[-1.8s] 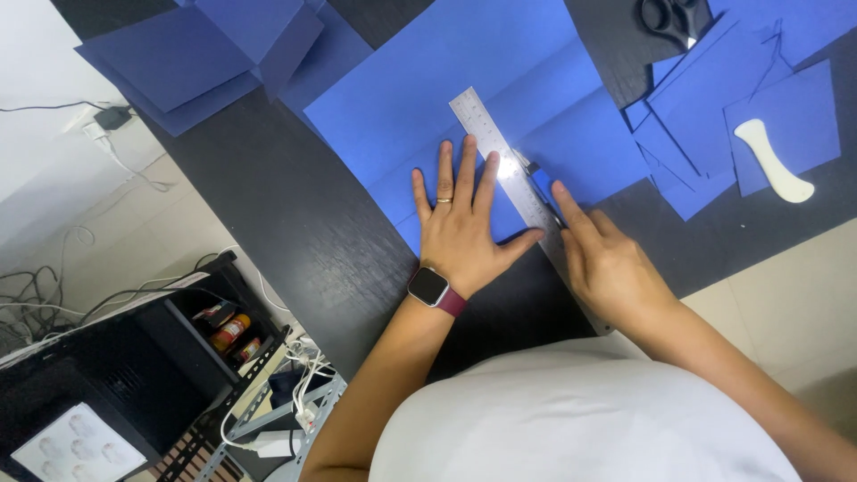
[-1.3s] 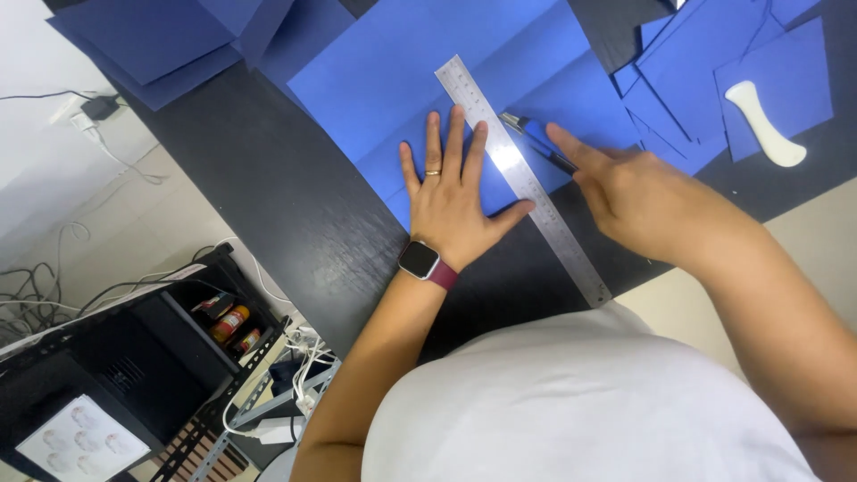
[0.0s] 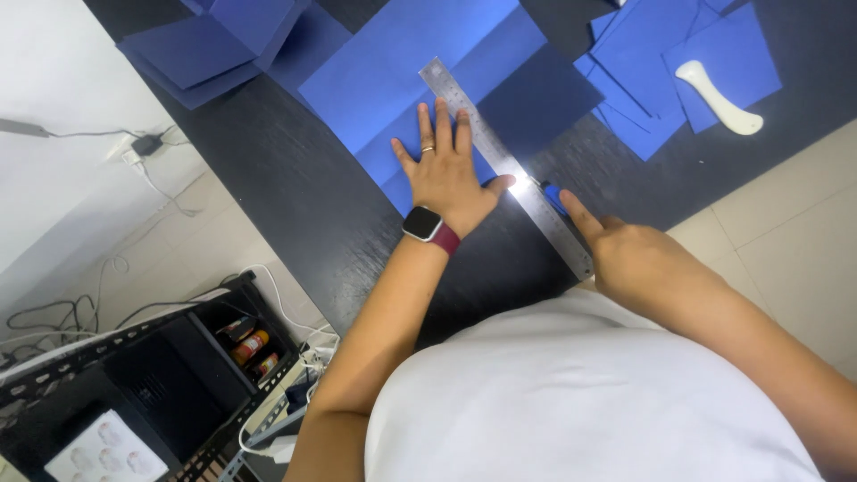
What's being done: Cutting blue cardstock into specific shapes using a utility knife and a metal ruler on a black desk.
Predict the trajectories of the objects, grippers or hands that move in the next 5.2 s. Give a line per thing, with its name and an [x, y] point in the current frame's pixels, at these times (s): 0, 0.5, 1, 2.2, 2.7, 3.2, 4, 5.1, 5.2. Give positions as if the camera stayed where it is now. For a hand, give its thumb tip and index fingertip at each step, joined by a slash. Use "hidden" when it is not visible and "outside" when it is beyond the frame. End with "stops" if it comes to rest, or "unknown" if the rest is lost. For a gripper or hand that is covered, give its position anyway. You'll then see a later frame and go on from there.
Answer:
blue utility knife: [556, 199] [573, 230] [531, 210] [483, 131] [482, 131] [481, 125] [476, 120] [477, 125] [488, 137]
metal ruler: [517, 181] [519, 182] [508, 180] [499, 175] [495, 173] [494, 172] [496, 169] [500, 170] [501, 173]
large creased blue cardstock sheet: [449, 83] [448, 93] [445, 94] [443, 67] stops
left hand: [508, 185]/[464, 117] [469, 231]/[430, 182] [461, 225]/[428, 188] [499, 185]/[443, 124] stops
right hand: [607, 264]/[574, 205] [557, 251]/[584, 235] [530, 232]/[540, 215] [516, 171]/[495, 127] [516, 173]/[493, 128] [523, 165]/[494, 123] [524, 156]/[494, 118] [524, 178]/[495, 127] [537, 189]/[507, 138]

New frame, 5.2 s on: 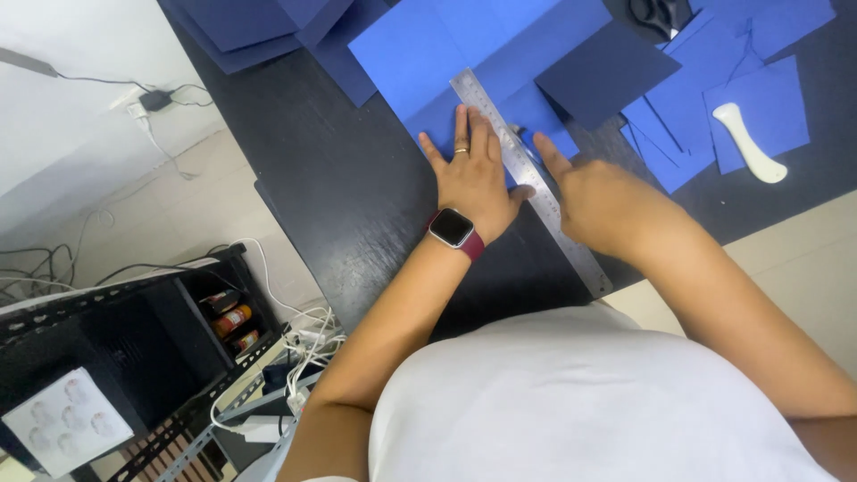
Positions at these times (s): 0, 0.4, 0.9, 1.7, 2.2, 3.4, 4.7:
blue utility knife: [533, 146] [574, 208] [614, 227] [563, 214] [561, 153] [525, 117] [538, 142]
metal ruler: [533, 183] [538, 190] [542, 195] [544, 193] stops
large creased blue cardstock sheet: [491, 64] [491, 69] [508, 68] [467, 91] [466, 84] stops
left hand: [529, 192]/[489, 125] [528, 192]/[489, 126] [427, 51]/outside [469, 220]/[398, 167] [539, 191]/[484, 121] [540, 192]/[488, 112] [537, 188]/[491, 116]
right hand: [575, 205]/[550, 150] [619, 272]/[593, 212] [626, 262]/[649, 263] [559, 239]/[580, 219] [572, 191]/[571, 152] [567, 158]/[540, 124] [582, 198]/[555, 150]

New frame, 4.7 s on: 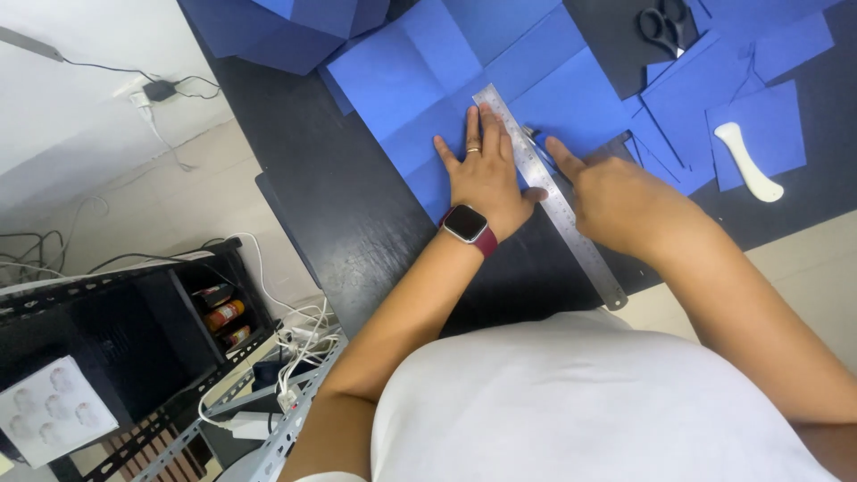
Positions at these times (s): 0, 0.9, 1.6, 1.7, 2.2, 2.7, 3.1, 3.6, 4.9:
blue utility knife: [546, 150] [608, 70] [635, 192] [578, 221] [692, 252] [723, 282] [670, 277] [566, 221] [518, 166]
metal ruler: [550, 197] [553, 204] [555, 205] [553, 201] [634, 215] [669, 246] [618, 235] [521, 196] [512, 192]
large creased blue cardstock sheet: [471, 88] [475, 79] [457, 88] [454, 91] [486, 125] [484, 111] [533, 89] [517, 89] [523, 82]
blue cardstock square offcut: hidden [564, 112] [711, 123] stops
left hand: [542, 196]/[500, 122] [547, 194]/[494, 119] [458, 168]/[400, 131] [424, 172]/[355, 143] [406, 185]/[409, 156] [508, 12]/[532, 21] [470, 67]/outside [518, 236]/[467, 168] [524, 219]/[474, 141]
right hand: [588, 206]/[562, 159] [610, 109]/[620, 114] [607, 229]/[644, 212] [567, 257]/[595, 228] [659, 283]/[684, 280] [679, 303]/[699, 308] [638, 303]/[650, 278] [566, 258]/[575, 237] [542, 207]/[530, 154]

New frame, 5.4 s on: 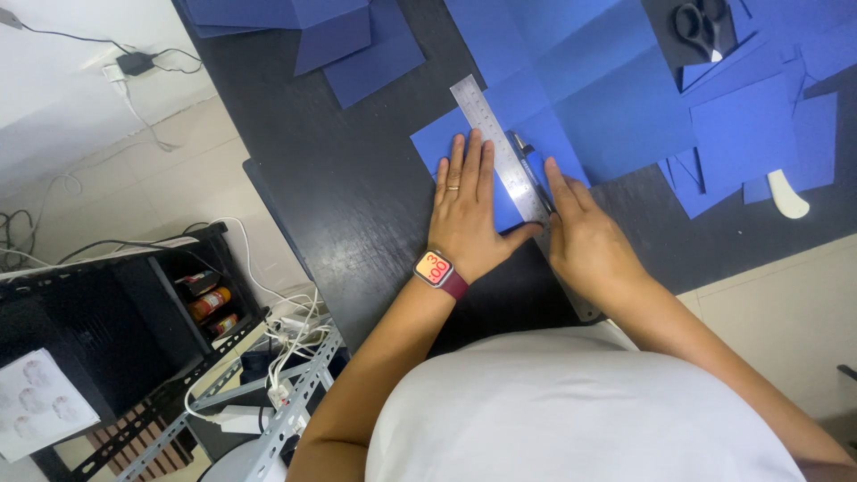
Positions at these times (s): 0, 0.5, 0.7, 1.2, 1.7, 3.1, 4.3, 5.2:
blue utility knife: [536, 171] [539, 161] [544, 162] [546, 163] [533, 165] [551, 235] [584, 268] [698, 295]
metal ruler: [528, 199] [527, 199] [527, 198] [530, 199] [529, 200] [530, 202] [538, 205] [576, 214]
large creased blue cardstock sheet: [549, 83] [554, 82] [554, 85] [554, 83] [554, 86] [553, 76] [546, 59] [542, 77]
blue cardstock square offcut: hidden hidden hidden hidden hidden [478, 198] [730, 136] [730, 136]
left hand: [540, 231]/[490, 144] [541, 233]/[497, 145] [543, 231]/[498, 144] [547, 232]/[498, 145] [542, 228]/[498, 144] [455, 213]/[445, 201] [445, 176]/[426, 127] [410, 128]/[414, 118]
right hand: [558, 216]/[549, 162] [575, 209]/[553, 158] [586, 204]/[559, 154] [585, 207]/[560, 156] [565, 229]/[548, 160] [549, 271]/[566, 235] [575, 285]/[589, 263] [635, 312]/[662, 299]

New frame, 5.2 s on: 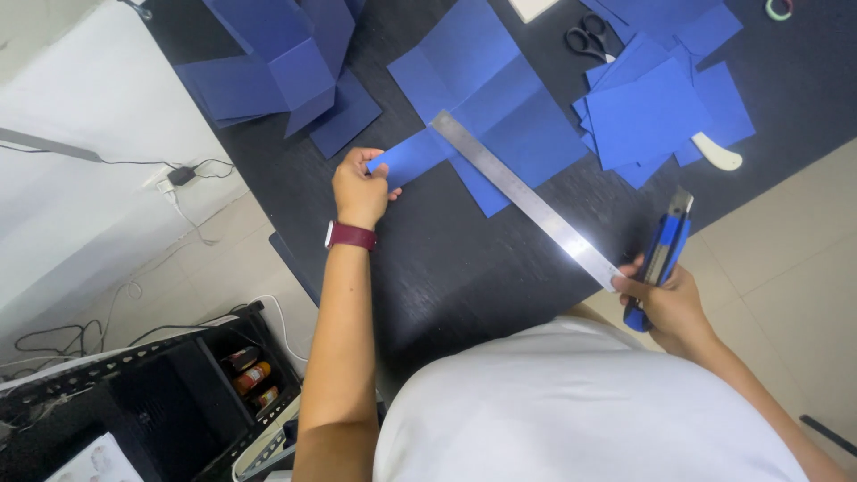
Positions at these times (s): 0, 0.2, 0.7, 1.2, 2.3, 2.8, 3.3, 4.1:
blue utility knife: [662, 254] [638, 260] [579, 240] [510, 141] [495, 151] [494, 138] [496, 140] [532, 208]
metal ruler: [536, 208] [524, 201] [495, 190] [493, 185] [487, 180] [493, 181] [495, 182] [500, 185]
left hand: [382, 166]/[384, 157] [383, 161]/[379, 150] [500, 201]/[453, 134] [499, 200]/[454, 132] [498, 196]/[454, 130] [506, 198]/[457, 126] stops
right hand: [612, 283]/[633, 266] [593, 289]/[612, 272] [562, 268]/[582, 263] [520, 177]/[519, 124] [516, 185]/[500, 142] [529, 161]/[499, 124] [529, 162]/[501, 125] [572, 249]/[542, 194]

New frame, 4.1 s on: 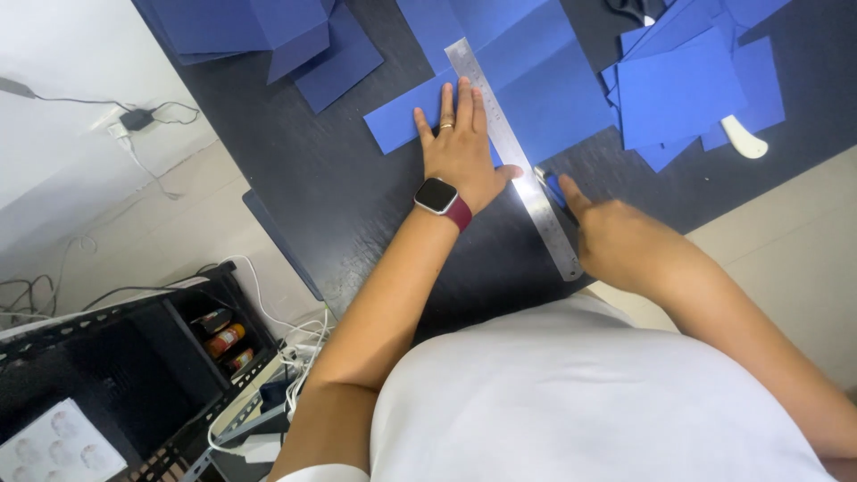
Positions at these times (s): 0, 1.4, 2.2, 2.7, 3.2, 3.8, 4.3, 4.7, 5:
blue utility knife: [556, 191] [599, 213] [689, 220] [587, 136] [530, 97] [549, 105] [553, 117] [555, 130] [552, 141]
metal ruler: [516, 161] [541, 190] [630, 209] [526, 127] [490, 127] [484, 127] [484, 126] [487, 135] [488, 140]
large creased blue cardstock sheet: [502, 64] [497, 80] [451, 93] [435, 96] [437, 104] [436, 100] [439, 99] [449, 99] [448, 89]
left hand: [523, 171]/[476, 90] [395, 104]/[395, 78] [501, 213]/[480, 217] [449, 182]/[465, 181] [477, 190]/[462, 185] [471, 187]/[460, 185] [468, 184]/[456, 185] [464, 180]/[452, 179] [469, 158]/[436, 117]
right hand: [598, 241]/[567, 175] [599, 246]/[613, 218] [674, 260]/[673, 248] [575, 186]/[574, 162] [548, 141]/[545, 130] [567, 137]/[567, 129] [563, 146]/[566, 140] [563, 161]/[560, 156] [557, 170]/[559, 164]

